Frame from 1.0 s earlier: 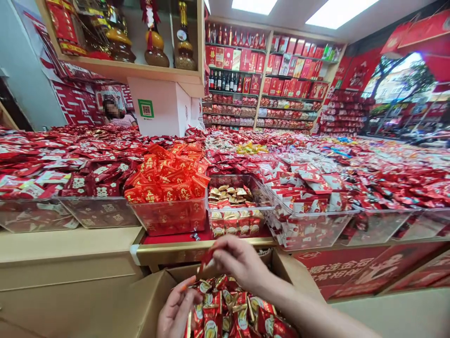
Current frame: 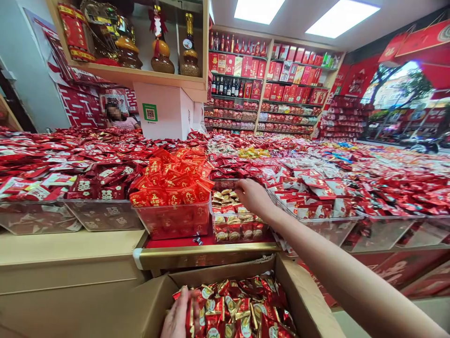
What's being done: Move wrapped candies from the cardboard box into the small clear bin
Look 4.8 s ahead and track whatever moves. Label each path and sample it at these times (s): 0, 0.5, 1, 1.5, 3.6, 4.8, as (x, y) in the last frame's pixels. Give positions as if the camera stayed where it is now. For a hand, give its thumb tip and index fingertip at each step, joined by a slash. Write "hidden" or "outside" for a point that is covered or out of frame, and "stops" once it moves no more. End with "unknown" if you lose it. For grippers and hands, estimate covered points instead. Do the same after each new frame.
right hand: (236, 199)/(235, 199) (204, 311)/(207, 306) (207, 290)/(211, 290) (214, 294)/(213, 289) (223, 183)/(228, 186) (214, 198)/(214, 190)

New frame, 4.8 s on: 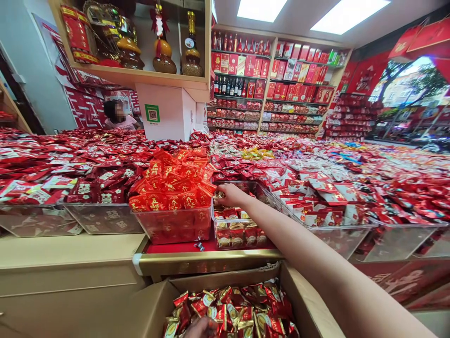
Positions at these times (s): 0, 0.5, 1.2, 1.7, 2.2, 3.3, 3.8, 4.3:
red and gold wrapped candy: hidden hidden (214, 307) (212, 306) (201, 303) (232, 193) hidden hidden
right hand: (216, 202)/(217, 194) outside (214, 308)/(217, 295) (216, 300)/(215, 289) (212, 310)/(215, 293) (232, 192)/(235, 193) (233, 185)/(235, 187) outside/(219, 336)

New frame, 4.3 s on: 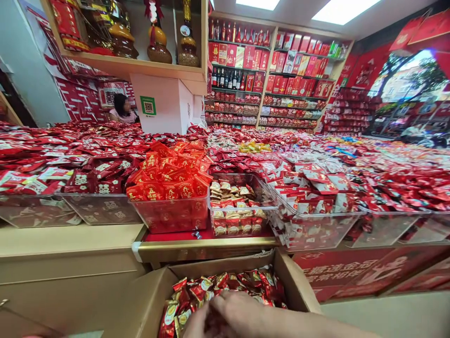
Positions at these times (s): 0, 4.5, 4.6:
right hand: (220, 331)/(214, 314) (212, 324)/(209, 318) (214, 331)/(213, 321)

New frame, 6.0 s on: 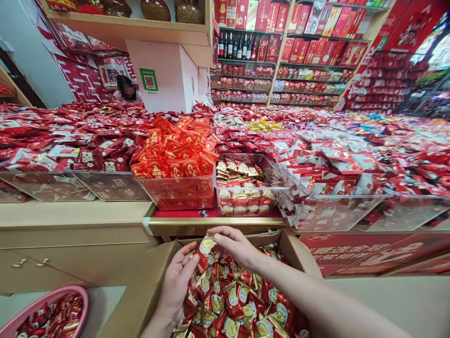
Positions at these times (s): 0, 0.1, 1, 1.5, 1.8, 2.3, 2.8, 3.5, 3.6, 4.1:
red and gold wrapped candy: (205, 247) (207, 250) (205, 260) hidden hidden hidden hidden hidden hidden hidden
red and gold wrapped candy: hidden hidden hidden (186, 260) (185, 260) (184, 260) (194, 282) (200, 262) (201, 260) (198, 262)
left hand: (200, 256)/(197, 245) (202, 257)/(196, 244) (200, 263)/(201, 247) (188, 252)/(190, 257) (187, 253)/(190, 259) (183, 252)/(189, 258) (193, 255)/(194, 257) (195, 256)/(192, 249) (197, 257)/(195, 248) (198, 259)/(188, 241)
right hand: (214, 238)/(208, 234) (212, 239)/(208, 232) (216, 263)/(202, 259) (245, 151)/(245, 153) (245, 160)/(245, 162) (250, 162)/(249, 165) (196, 300)/(201, 283) (206, 255)/(207, 260) (207, 259)/(205, 261) (206, 254)/(206, 246)

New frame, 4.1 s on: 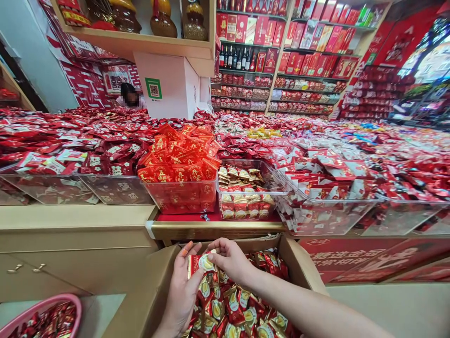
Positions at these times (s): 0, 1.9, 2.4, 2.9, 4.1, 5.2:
right hand: (209, 256)/(209, 248) (245, 169)/(243, 171) (239, 167)/(234, 166) (217, 294)/(205, 273) (213, 277)/(213, 262) (211, 251)/(213, 257)

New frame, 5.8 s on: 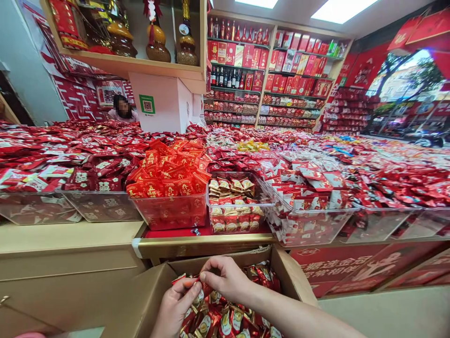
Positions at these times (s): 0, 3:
red and gold wrapped candy: (188, 280) (213, 189)
right hand: (202, 275)/(202, 279) (216, 210)/(215, 201)

